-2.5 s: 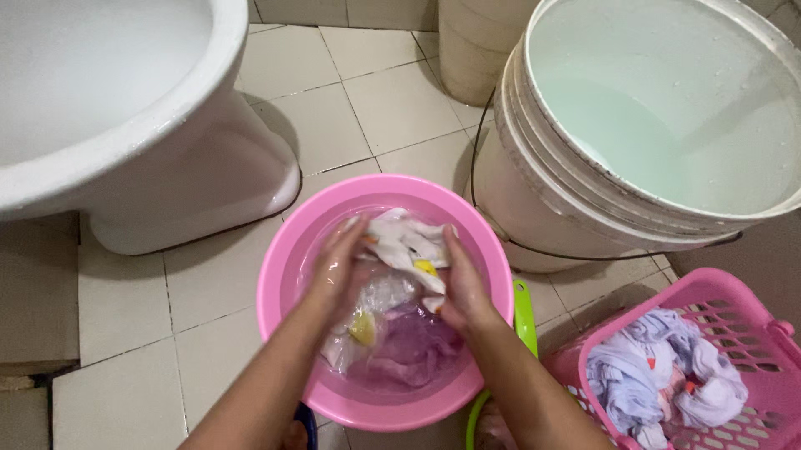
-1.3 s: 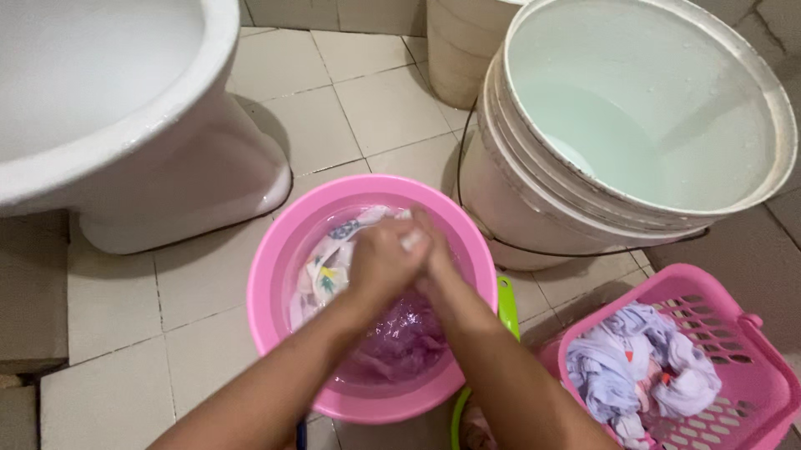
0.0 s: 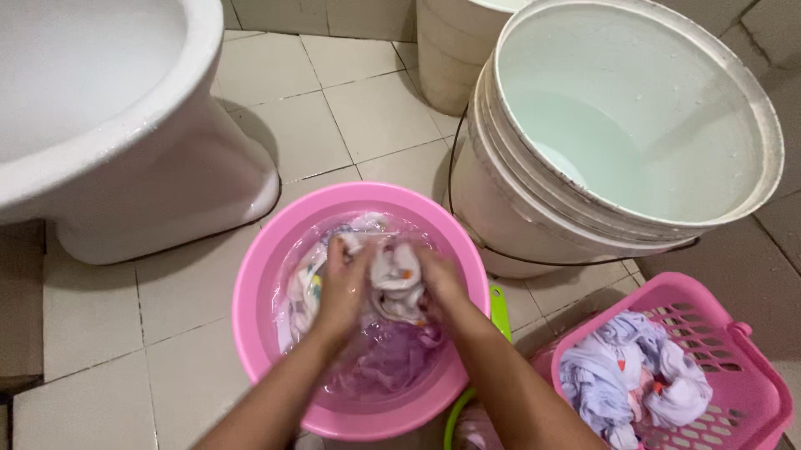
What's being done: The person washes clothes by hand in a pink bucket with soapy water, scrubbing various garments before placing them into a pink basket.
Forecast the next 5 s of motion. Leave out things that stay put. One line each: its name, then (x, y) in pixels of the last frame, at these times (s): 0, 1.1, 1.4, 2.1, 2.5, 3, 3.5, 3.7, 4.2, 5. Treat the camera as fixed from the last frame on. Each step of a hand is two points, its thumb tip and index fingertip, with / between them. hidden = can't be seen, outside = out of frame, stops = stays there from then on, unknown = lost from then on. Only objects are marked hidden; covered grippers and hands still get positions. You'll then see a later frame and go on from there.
small white printed garment: (397, 278) (375, 282) (374, 265) (360, 248) (369, 292) (402, 310) (379, 306) (381, 304) (384, 312) (391, 257)
left hand: (372, 254)/(375, 253) (328, 256)/(337, 252) (323, 272)/(325, 269) (278, 193)/(304, 193) (377, 237)/(374, 245) (401, 295)/(400, 290) (372, 260)/(344, 235) (392, 305)/(385, 269) (359, 290)/(365, 267) (374, 254)/(383, 243)
right hand: (407, 242)/(391, 256) (407, 260)/(381, 262) (404, 240)/(396, 234) (426, 238)/(414, 249) (383, 248)/(360, 260) (389, 250)/(360, 260) (402, 272)/(414, 277) (395, 314)/(401, 293) (402, 307)/(403, 291) (425, 229)/(432, 218)

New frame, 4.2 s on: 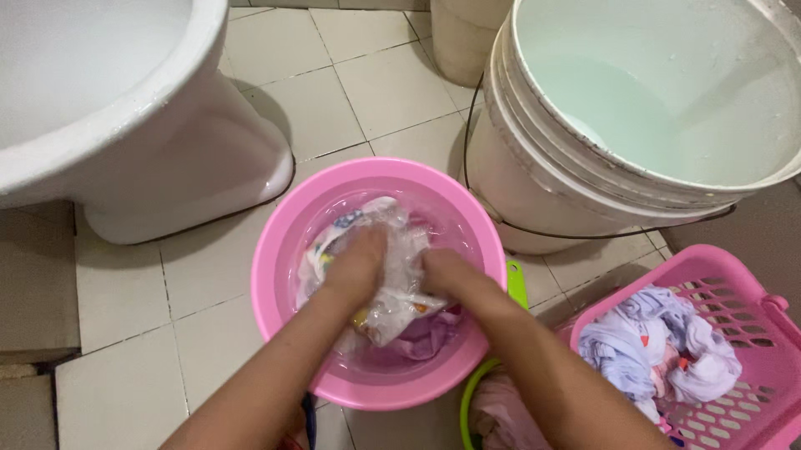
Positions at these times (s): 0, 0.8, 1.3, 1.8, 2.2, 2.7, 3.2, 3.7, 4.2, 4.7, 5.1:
small white printed garment: (398, 285) (404, 229) (408, 229) (417, 243) (420, 245) (656, 288) outside (750, 327) (702, 325) stops
small purple garment: (425, 333) (425, 333) (425, 333) (425, 333) (425, 333) (425, 333) (425, 333) (425, 333) (425, 333) (425, 281) (410, 245)
left hand: (374, 264)/(380, 241) (388, 227)/(397, 216) (420, 217)/(396, 212) (414, 219)/(417, 232) (411, 221)/(411, 237) (598, 263)/(588, 283) (694, 293)/(682, 292) (646, 300)/(649, 288) (397, 214)/(399, 212) (393, 246)/(390, 241) (358, 211)/(366, 216)
right hand: (417, 281)/(418, 266) (440, 202)/(447, 190) (431, 216)/(429, 214) (426, 215)/(407, 230) (423, 211)/(401, 224) (580, 252)/(574, 275) (680, 284)/(667, 306) (609, 288)/(600, 275) (399, 269)/(403, 265) (410, 235)/(407, 226) (432, 217)/(437, 193)

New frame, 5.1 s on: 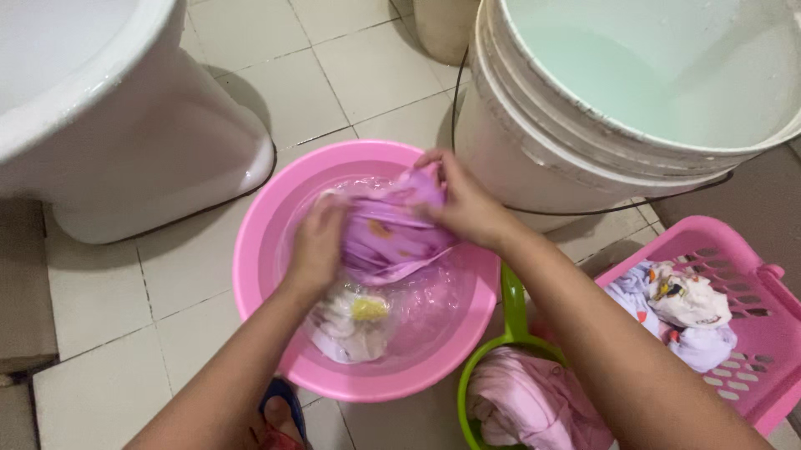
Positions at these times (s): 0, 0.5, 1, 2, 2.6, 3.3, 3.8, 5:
small purple garment: (390, 231) (375, 264) (372, 251) (412, 231) (418, 282) (398, 259) (398, 224) (395, 248)
left hand: (340, 200)/(350, 205) (372, 212)/(372, 240) (315, 197)/(306, 207) (360, 195)/(395, 201) (420, 229)/(417, 251) (374, 196)/(368, 221) (365, 234)/(357, 233) (381, 213)/(393, 211)
right hand: (416, 203)/(421, 178) (386, 214)/(362, 234) (415, 209)/(427, 189) (444, 177)/(416, 187) (416, 228)/(393, 242) (427, 225)/(404, 237) (402, 264)/(401, 262) (421, 231)/(390, 237)

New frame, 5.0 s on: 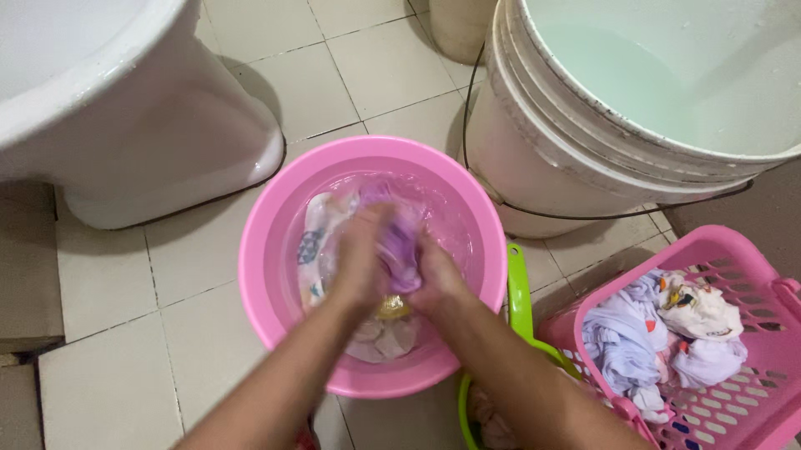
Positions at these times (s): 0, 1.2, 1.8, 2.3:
small purple garment: (397, 244) (432, 231) (398, 259) (413, 239)
left hand: (385, 207)/(397, 206) (456, 242)/(446, 247) (402, 168)/(393, 192) (411, 184)/(407, 196)
right hand: (424, 228)/(392, 232) (460, 181)/(417, 191) (419, 194)/(387, 209) (440, 186)/(411, 200)

